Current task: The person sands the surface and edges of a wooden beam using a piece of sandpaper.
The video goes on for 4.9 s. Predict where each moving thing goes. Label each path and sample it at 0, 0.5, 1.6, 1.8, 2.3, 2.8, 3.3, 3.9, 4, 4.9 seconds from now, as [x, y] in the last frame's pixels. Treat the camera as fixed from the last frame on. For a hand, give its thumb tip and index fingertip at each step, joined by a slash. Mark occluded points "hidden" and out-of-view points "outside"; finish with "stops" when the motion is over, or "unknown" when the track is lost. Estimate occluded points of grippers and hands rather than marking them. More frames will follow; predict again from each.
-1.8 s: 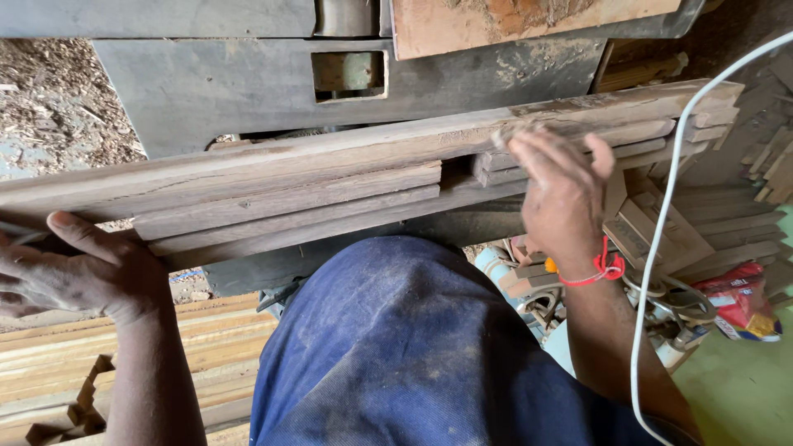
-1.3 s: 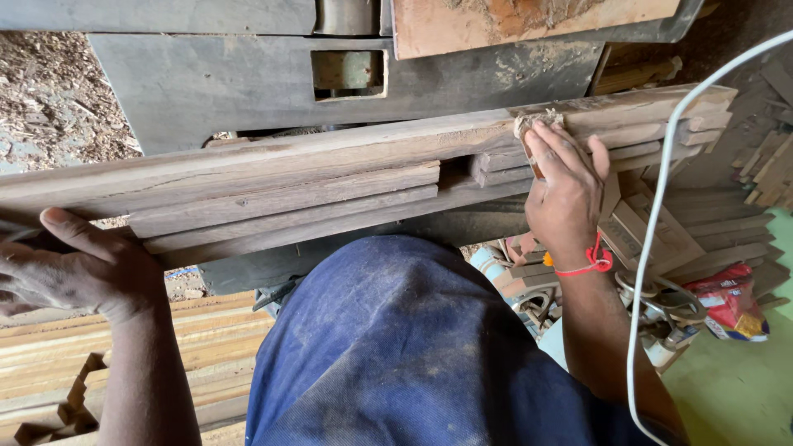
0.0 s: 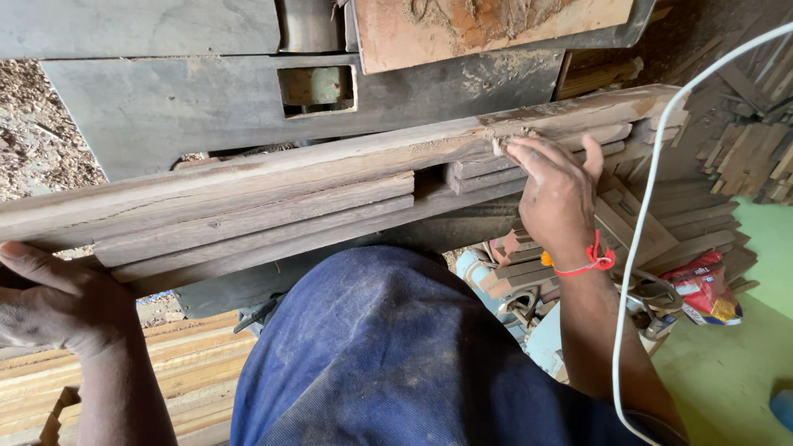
long grooved wooden beam with mortises: [389, 182] [391, 183] [386, 192] [389, 192] [386, 194] stops
small sanding piece or scraper with tan putty: [512, 141] [537, 134] [579, 134] [590, 131] [604, 127] [608, 132] [620, 133] [632, 127] [634, 133] [655, 117]
left hand: [21, 259]/[26, 269] [30, 263]/[35, 268] [33, 266]/[48, 275] [36, 264]/[50, 273] [33, 266]/[45, 276] [31, 269]/[43, 278] [31, 270]/[41, 278] [30, 269]/[38, 277] [32, 268]/[40, 276] [20, 263]/[25, 274]
right hand: [536, 167]/[511, 144] [552, 173]/[531, 145] [601, 161]/[579, 140] [608, 159]/[586, 136] [620, 159]/[599, 138] [621, 164]/[603, 140] [639, 163]/[617, 140] [646, 165]/[631, 134] [642, 155]/[639, 127] [650, 114]/[645, 116]

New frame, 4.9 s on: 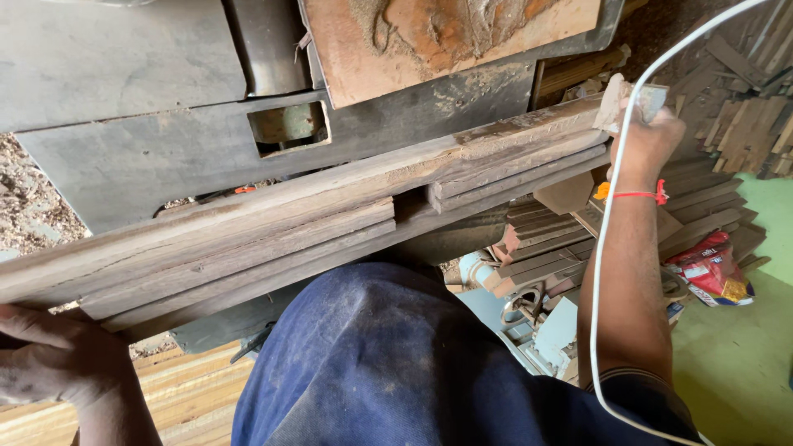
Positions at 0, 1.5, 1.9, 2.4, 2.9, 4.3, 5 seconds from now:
long grooved wooden beam with mortises: [372, 208] [365, 206] [369, 210] [370, 211] [369, 209] [364, 196] [325, 215]
small sanding piece or scraper with tan putty: [629, 104] [627, 72] [620, 81] [562, 89] [482, 106] [512, 171] [590, 175]
left hand: [13, 320]/[21, 328] [10, 328]/[7, 330] [16, 333]/[37, 328] [17, 338]/[40, 329] [2, 331]/[10, 337] outside outside
right hand: [624, 101]/[619, 103] [615, 86]/[624, 74] [616, 91]/[628, 69] [556, 95]/[568, 66] [480, 109]/[486, 77] [509, 179]/[507, 152] [605, 185]/[608, 179]

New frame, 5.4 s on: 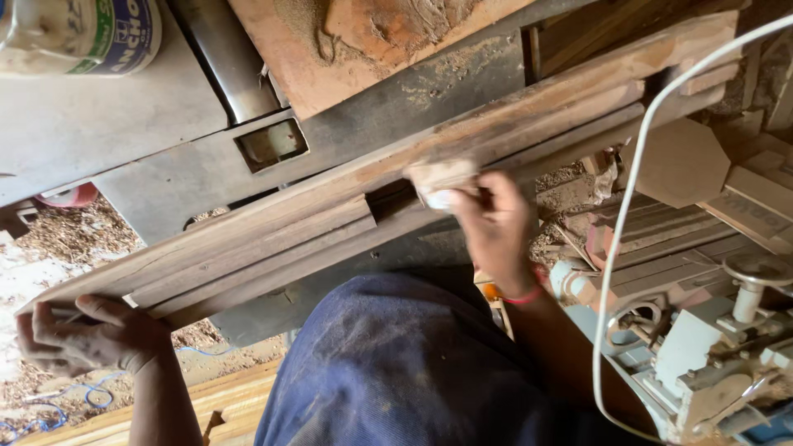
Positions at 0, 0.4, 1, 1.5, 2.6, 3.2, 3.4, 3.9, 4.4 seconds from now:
long grooved wooden beam with mortises: [369, 204] [367, 184] [367, 179] [372, 186] [369, 202] [366, 190] [365, 195] [363, 191] [365, 181]
small sanding piece or scraper with tan putty: [444, 181] [602, 100] [613, 89] [530, 169] [442, 187] [452, 169] [457, 177] [465, 161] [480, 156]
right hand: [454, 190]/[462, 186] [612, 105]/[621, 108] [637, 98]/[644, 101] [547, 178]/[547, 159] [452, 202]/[431, 190] [462, 194]/[443, 183] [471, 187]/[450, 179] [479, 178]/[457, 169] [495, 181]/[473, 169]

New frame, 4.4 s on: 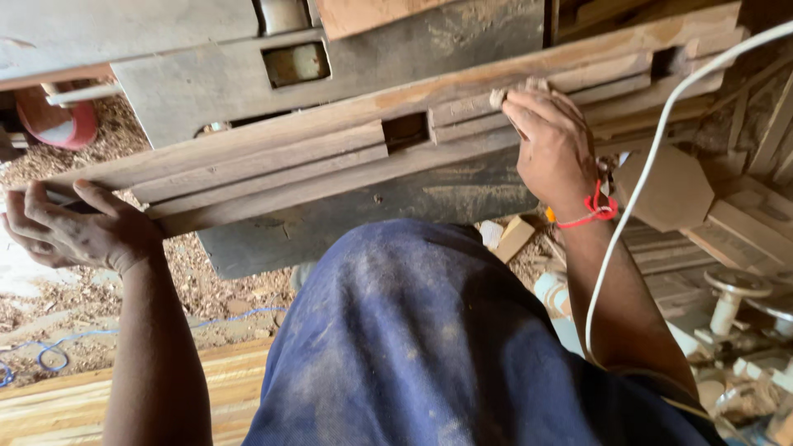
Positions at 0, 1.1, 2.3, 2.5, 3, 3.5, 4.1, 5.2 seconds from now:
long grooved wooden beam with mortises: [390, 133] [397, 136] [393, 116] [377, 111] [413, 125] [413, 125] [410, 132] [404, 127]
small sanding piece or scraper with tan putty: [515, 93] [426, 111] [532, 152] [536, 152] [570, 154] [536, 126] [525, 133] [534, 110]
left hand: [83, 187]/[42, 184] [78, 179]/[37, 178] [375, 92]/[357, 87] [346, 77]/[326, 83] [332, 108]/[329, 124] [293, 115]/[266, 89] stops
right hand: [525, 121]/[506, 106] [455, 137]/[434, 115] [544, 173]/[538, 149] [548, 174]/[545, 152] [580, 169]/[575, 146] [551, 147]/[543, 132] [514, 159]/[512, 139] [554, 134]/[538, 123]

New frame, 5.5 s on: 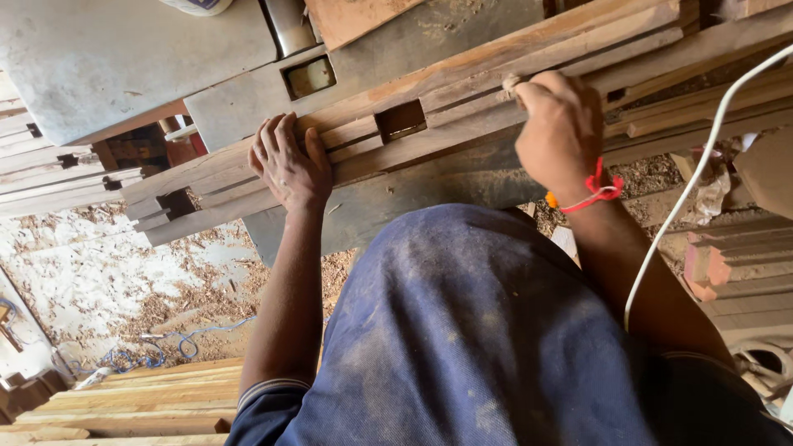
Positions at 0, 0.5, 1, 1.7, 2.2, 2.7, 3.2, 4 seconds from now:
small sanding piece or scraper with tan putty: [514, 87] [536, 107] [661, 43] [711, 57] [678, 65] [674, 72] [670, 70] [675, 66]
right hand: [534, 100]/[518, 94] [563, 136]/[543, 113] [680, 86]/[664, 66] [717, 97]/[709, 66] [678, 106]/[678, 80] [688, 113]/[684, 86] [704, 93]/[685, 77] [683, 77]/[678, 62]

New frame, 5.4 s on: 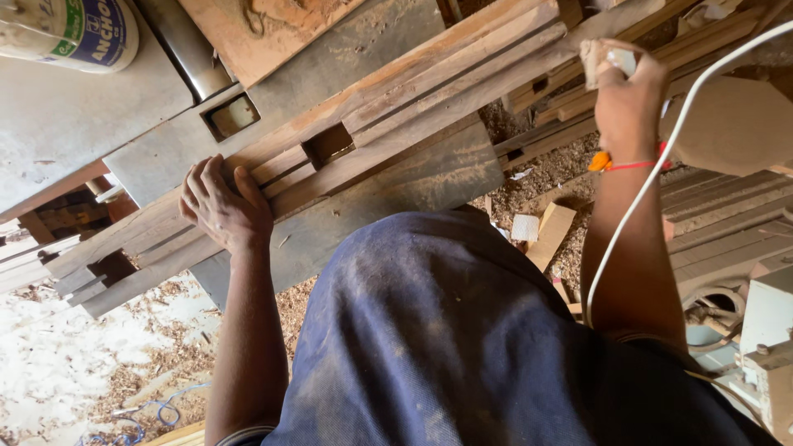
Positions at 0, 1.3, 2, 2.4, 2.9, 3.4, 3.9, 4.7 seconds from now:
long grooved wooden beam with mortises: [328, 147] [333, 150] [331, 154] [322, 133] [313, 137] [286, 130] [271, 142] [277, 151]
small sanding piece or scraper with tan putty: [606, 62] hidden [487, 142] [542, 170] [544, 130] [411, 46] [398, 50] [455, 22]
left hand: [240, 171]/[217, 159] [258, 179]/[230, 172] [368, 188]/[350, 155] [363, 160]/[334, 119] [331, 141]/[314, 113] [298, 95]/[291, 94] [282, 84]/[286, 110] [293, 83]/[300, 88]

